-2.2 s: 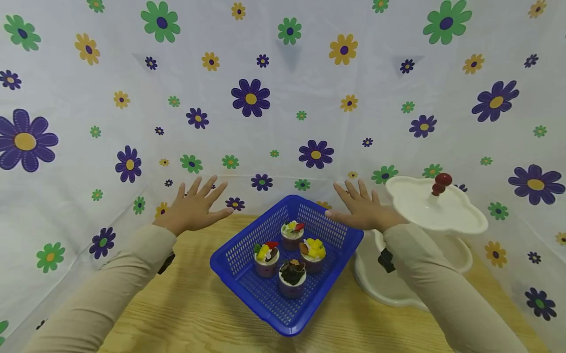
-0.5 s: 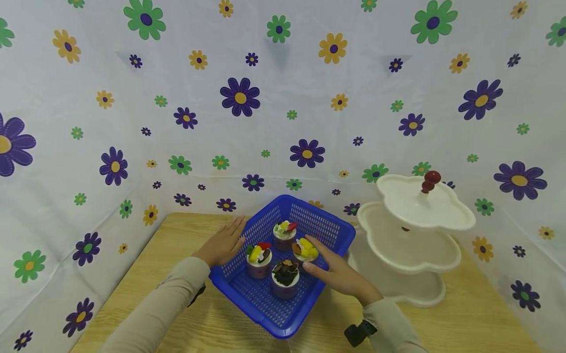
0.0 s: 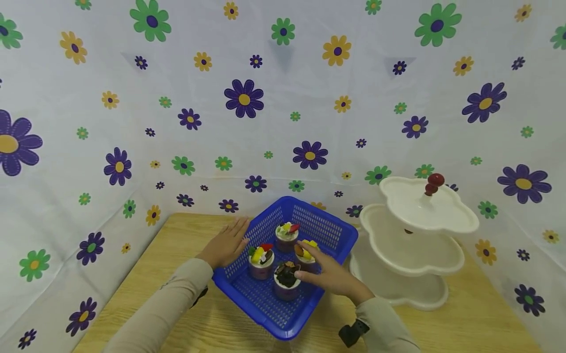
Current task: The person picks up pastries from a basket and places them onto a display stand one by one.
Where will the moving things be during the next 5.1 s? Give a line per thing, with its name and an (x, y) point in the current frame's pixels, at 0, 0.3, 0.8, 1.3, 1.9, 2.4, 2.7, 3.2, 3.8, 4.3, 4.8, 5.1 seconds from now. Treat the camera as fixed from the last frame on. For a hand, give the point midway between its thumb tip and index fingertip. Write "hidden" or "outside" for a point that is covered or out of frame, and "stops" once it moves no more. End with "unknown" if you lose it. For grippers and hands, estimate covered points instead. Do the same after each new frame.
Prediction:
cupcake with dark chocolate topping: (287, 280) (287, 280) (287, 280) (287, 280) (287, 279) (286, 278) (284, 275) (298, 248) (335, 215) (393, 192) (421, 196) (421, 199)
right hand: (298, 254) (290, 260) (286, 262) (286, 266) (287, 273) (286, 273) (285, 268) (297, 243) (338, 208) (394, 190) (420, 190) (419, 193)

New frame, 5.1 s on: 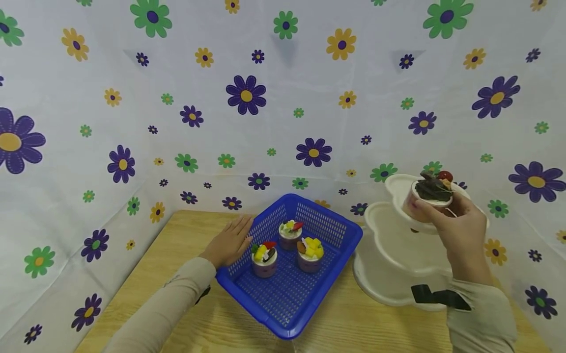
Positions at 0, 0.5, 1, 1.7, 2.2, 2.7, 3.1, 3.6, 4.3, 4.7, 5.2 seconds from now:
right hand: (426, 192) (424, 196) (423, 196) (423, 196) (447, 190) (393, 180) (302, 193) (270, 228) (271, 250) (270, 254) (269, 255)

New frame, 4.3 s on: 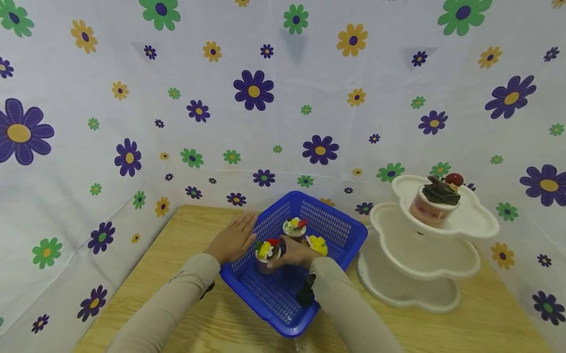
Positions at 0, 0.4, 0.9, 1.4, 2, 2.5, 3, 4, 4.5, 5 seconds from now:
cupcake with mixed fruit and chocolate stick: (268, 256) (268, 256) (269, 257) (271, 255) (272, 234) (302, 226) (361, 228) (413, 258) (418, 251) (420, 248)
right hand: (275, 247) (275, 251) (273, 252) (274, 250) (274, 231) (303, 223) (361, 223) (415, 257) (420, 249) (418, 246)

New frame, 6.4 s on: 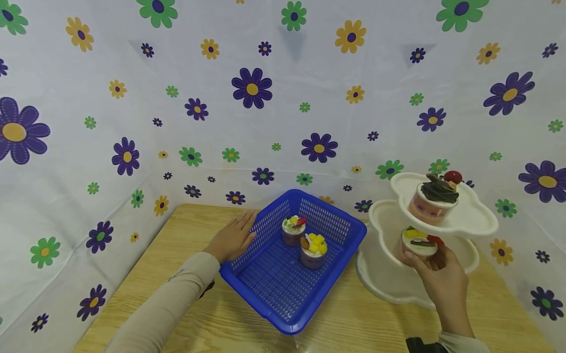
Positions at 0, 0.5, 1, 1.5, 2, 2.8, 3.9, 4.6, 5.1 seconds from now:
cupcake with yellow mango cubes: (313, 250) (313, 250) (313, 250) (313, 250) (313, 249) (311, 250) (320, 230) (353, 246) (405, 269)
right hand: (417, 242) (430, 264) (361, 258) (316, 234) (311, 238) (313, 246) (321, 226) (349, 240) (403, 259)

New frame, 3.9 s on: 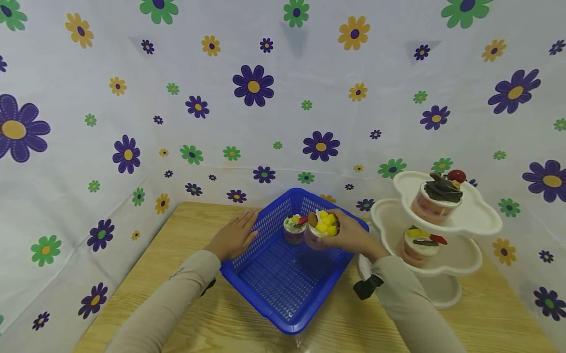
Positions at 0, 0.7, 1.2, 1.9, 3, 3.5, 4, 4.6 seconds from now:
cupcake with yellow mango cubes: (322, 229) (355, 245) (408, 269) (472, 275) (471, 251) (464, 251) stops
right hand: (322, 225) (351, 240) (405, 258) (472, 266) (469, 238) (463, 237) (459, 239) (464, 245)

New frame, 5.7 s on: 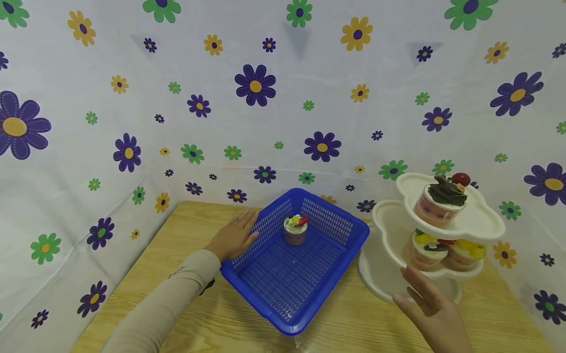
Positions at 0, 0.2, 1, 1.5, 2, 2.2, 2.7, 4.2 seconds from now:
cupcake with white cream and strawberry: (295, 230) (295, 230) (295, 230) (295, 230) (296, 228) (297, 228) (296, 228) (310, 212)
right hand: (399, 275) (370, 262) (307, 193) (304, 207) (303, 221) (300, 225) (299, 228) (314, 207)

